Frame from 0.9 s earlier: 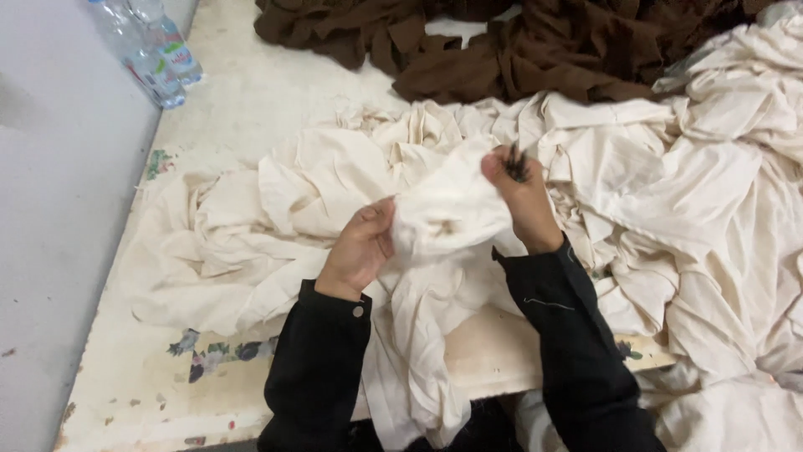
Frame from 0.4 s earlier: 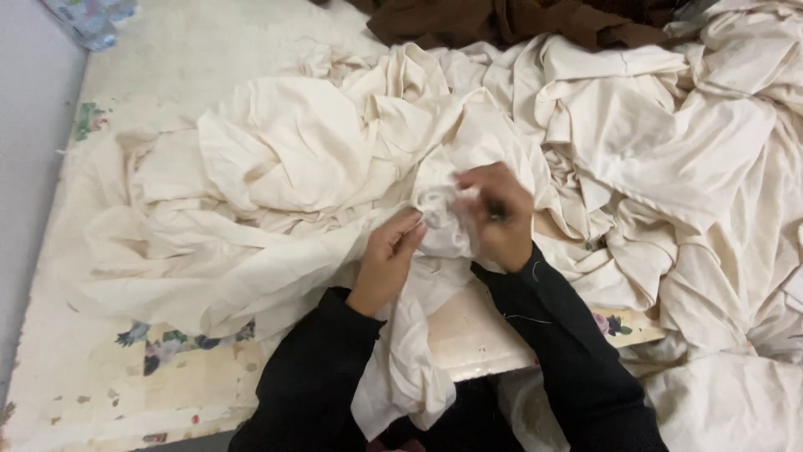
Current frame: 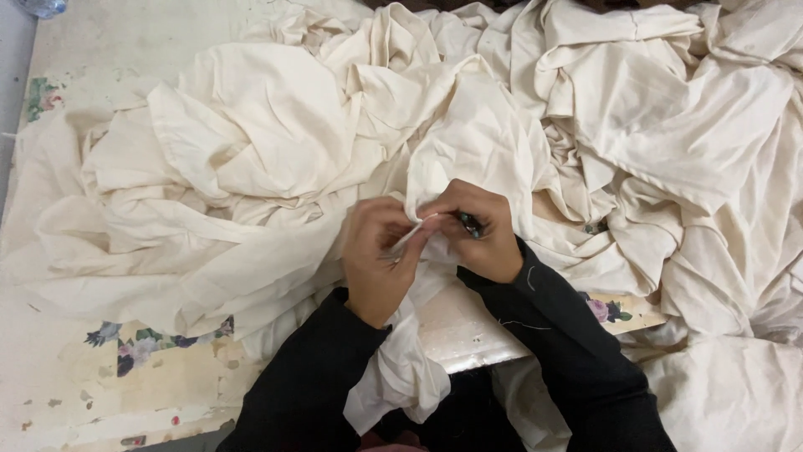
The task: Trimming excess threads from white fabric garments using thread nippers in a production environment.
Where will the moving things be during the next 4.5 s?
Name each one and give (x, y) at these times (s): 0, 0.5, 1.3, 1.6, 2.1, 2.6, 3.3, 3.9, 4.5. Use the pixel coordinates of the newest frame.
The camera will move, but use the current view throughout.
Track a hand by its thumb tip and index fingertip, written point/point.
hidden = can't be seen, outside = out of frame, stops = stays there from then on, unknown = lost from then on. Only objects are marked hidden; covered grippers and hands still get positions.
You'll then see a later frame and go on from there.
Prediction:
white fabric garment: (434, 226) (427, 233) (405, 232) (407, 232) (409, 231) (408, 232) stops
black thread nippers: (469, 223) (477, 232) (433, 233) (431, 234) (445, 233) (452, 229) (483, 238) (468, 236) (479, 264)
left hand: (431, 224)/(410, 213) (413, 236)/(414, 232) (401, 232)/(405, 238) (405, 230)/(407, 234) (407, 232)/(408, 236) (404, 232)/(405, 233) (402, 249)/(408, 262) (396, 247)/(400, 263) (391, 241)/(391, 258)
right hand: (424, 216)/(417, 215) (437, 223)/(431, 231) (419, 243)/(415, 218) (416, 241)/(414, 223) (427, 245)/(427, 218) (437, 233)/(434, 216) (443, 236)/(445, 240) (418, 243)/(426, 235) (430, 263)/(437, 258)

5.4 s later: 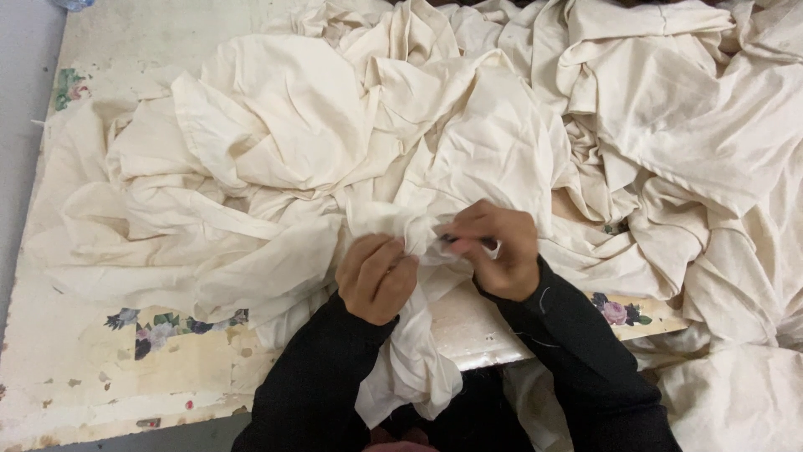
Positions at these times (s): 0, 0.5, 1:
white fabric garment: (427, 234) (433, 251) (446, 237)
black thread nippers: (467, 240) (461, 209) (517, 185)
left hand: (412, 250)/(419, 259) (386, 254)/(407, 274) (423, 217)/(416, 237)
right hand: (454, 238)/(448, 223) (436, 215)/(443, 216) (474, 180)/(463, 168)

